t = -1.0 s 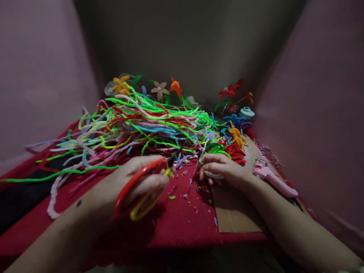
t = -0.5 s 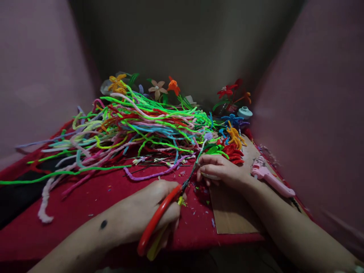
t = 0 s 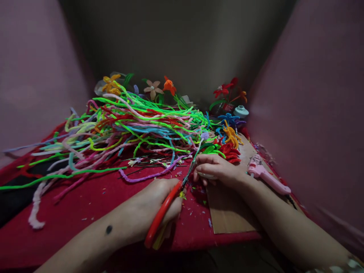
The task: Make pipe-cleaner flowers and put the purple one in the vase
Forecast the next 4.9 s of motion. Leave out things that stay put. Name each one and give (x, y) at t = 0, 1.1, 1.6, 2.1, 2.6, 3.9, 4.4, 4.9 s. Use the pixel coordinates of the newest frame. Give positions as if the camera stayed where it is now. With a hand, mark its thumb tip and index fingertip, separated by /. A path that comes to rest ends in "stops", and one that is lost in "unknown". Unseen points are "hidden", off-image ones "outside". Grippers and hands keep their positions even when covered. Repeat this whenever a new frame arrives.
scissors with red and yellow handles: (172, 201) hidden (166, 193) stops
white and yellow tape roll: (207, 175) (209, 170) (209, 178) (210, 185) hidden hidden hidden (221, 182)
lilac pipe-cleaner tulip with green leaf: (201, 146) (200, 145) (201, 145) (203, 146) (203, 146) (206, 132) (211, 122) (195, 113)
right hand: (197, 171)/(195, 174) (199, 162)/(193, 169) (199, 172)/(195, 182) (198, 181)/(198, 193) (217, 178)/(208, 177) (201, 184)/(196, 193) (193, 182)/(194, 189) (195, 164)/(188, 155)

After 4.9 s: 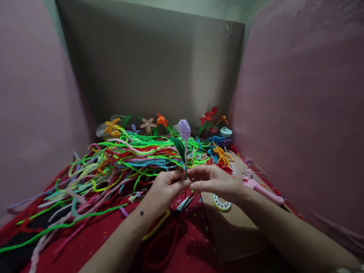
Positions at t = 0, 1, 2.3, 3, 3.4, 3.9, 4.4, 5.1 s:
lilac pipe-cleaner tulip with green leaf: (185, 146) (176, 169) (176, 182) (190, 172) (195, 174) (205, 170) (206, 172) (196, 168)
left hand: (194, 184)/(191, 191) (182, 167)/(183, 174) (170, 155)/(171, 168) (184, 176)/(188, 174) (188, 181)/(190, 183) (188, 187)/(191, 189) (188, 190)/(193, 197) (185, 179)/(183, 181)
right hand: (191, 189)/(185, 182) (188, 192)/(189, 195) (192, 187)/(189, 190) (192, 189)/(187, 182) (195, 185)/(193, 187) (198, 185)/(197, 187) (197, 189)/(198, 192) (199, 183)/(195, 182)

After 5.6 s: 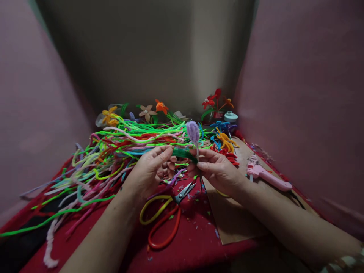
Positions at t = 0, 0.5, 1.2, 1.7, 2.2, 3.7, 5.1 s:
lilac pipe-cleaner tulip with green leaf: (195, 144) (188, 148) (197, 146) (204, 139) (190, 127) (189, 135) (171, 126)
blue pipe-cleaner flower with green leaf: (220, 127) (220, 127) (220, 127) (220, 127) (220, 127) hidden (211, 109)
left hand: (175, 150)/(174, 148) (170, 147)/(172, 160) (174, 156)/(174, 165) (198, 173)/(196, 171) (203, 163)/(196, 169) (194, 166)/(185, 174) (189, 155)/(189, 161)
right hand: (198, 166)/(192, 152) (197, 171)/(191, 158) (201, 172)/(196, 156) (199, 162)/(198, 150) (219, 132)/(218, 126) unknown

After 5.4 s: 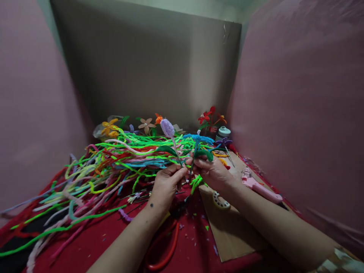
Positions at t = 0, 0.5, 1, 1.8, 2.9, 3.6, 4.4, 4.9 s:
lilac pipe-cleaner tulip with green leaf: (172, 140) (178, 144) (181, 147) (184, 142) (172, 136) (170, 135) (181, 138) (185, 140)
blue pipe-cleaner flower with green leaf: (197, 142) (200, 146) (200, 146) (201, 147) (178, 141) (165, 143) (181, 144) (186, 146)
purple open-petal pipe-cleaner flower: (224, 142) (224, 142) (224, 142) (224, 142) (226, 136) (193, 147) (205, 144) (207, 145)
left hand: (189, 168)/(188, 176) (194, 173)/(192, 179) (194, 176)/(190, 183) (195, 177)/(193, 182) (187, 170)/(180, 182) (184, 169)/(182, 178) (191, 174)/(190, 179) (193, 176)/(190, 183)
right hand: (195, 160)/(194, 159) (195, 167)/(193, 164) (195, 166)/(193, 169) (194, 167)/(200, 174) (232, 149)/(232, 149) (195, 174)/(192, 174) (194, 167)/(199, 172) (193, 165)/(200, 175)

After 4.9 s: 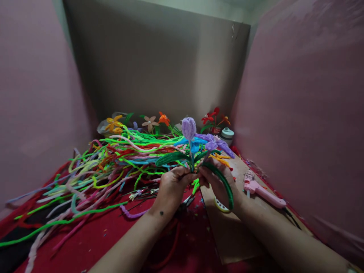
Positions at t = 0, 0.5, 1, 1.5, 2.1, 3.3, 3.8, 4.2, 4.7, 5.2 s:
lilac pipe-cleaner tulip with green leaf: (189, 140) (189, 139) (193, 136) (194, 138) (192, 137) (199, 137) (191, 139) (193, 137) (196, 137) (188, 135)
purple open-petal pipe-cleaner flower: (214, 145) (208, 149) (209, 146) (217, 147) (219, 150) (220, 149) (218, 151) (216, 149) (218, 150) (215, 147)
left hand: (197, 176)/(193, 182) (200, 178)/(197, 179) (201, 178)/(196, 184) (202, 179)/(198, 184) (202, 178)/(198, 182) (200, 180)/(199, 183) (201, 181)/(201, 182) (201, 180)/(202, 180) (199, 180)/(198, 186) (208, 182)/(203, 186)
right hand: (197, 165)/(204, 175) (200, 170)/(199, 171) (197, 175)/(198, 169) (198, 173)/(200, 171) (200, 176)/(203, 176) unknown

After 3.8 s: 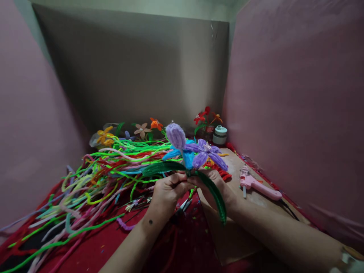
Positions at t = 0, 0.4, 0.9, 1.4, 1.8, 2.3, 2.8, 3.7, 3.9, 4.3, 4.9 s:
white and yellow tape roll: (217, 206) (217, 206) (217, 206) (217, 206) (217, 206) (217, 206) (217, 206) (196, 173) (187, 170) (192, 170) (196, 167)
lilac pipe-cleaner tulip with green leaf: (179, 144) (181, 141) (185, 141) (175, 141) (181, 143) (146, 132) (138, 134) (143, 136) (140, 138) (146, 138) (142, 139)
blue pipe-cleaner flower with green leaf: (182, 155) (184, 152) (182, 150) (180, 151) (184, 154) (156, 145) (149, 142) (149, 145) (149, 144) (156, 146) (152, 148)
purple open-petal pipe-cleaner flower: (206, 153) (205, 151) (207, 152) (202, 150) (208, 154) (173, 139) (165, 136) (159, 136) (153, 136) (160, 138) (157, 138)
left hand: (193, 185)/(193, 186) (194, 184)/(195, 183) (191, 184)/(191, 190) (199, 185)/(195, 190) (196, 184)/(194, 188) (179, 174)/(176, 183) (174, 171)/(171, 178) (178, 172)/(178, 172) (175, 171)/(175, 174) (180, 173)/(180, 173) (182, 174)/(177, 174)
right hand: (190, 178)/(186, 176) (189, 176)/(186, 174) (190, 178)/(187, 176) (189, 178)/(187, 181) (191, 177)/(186, 183) (211, 163)/(206, 160) (217, 179)/(216, 182) (197, 178)/(192, 153) (187, 175)/(183, 152) (189, 176)/(187, 157) (191, 175)/(183, 177)

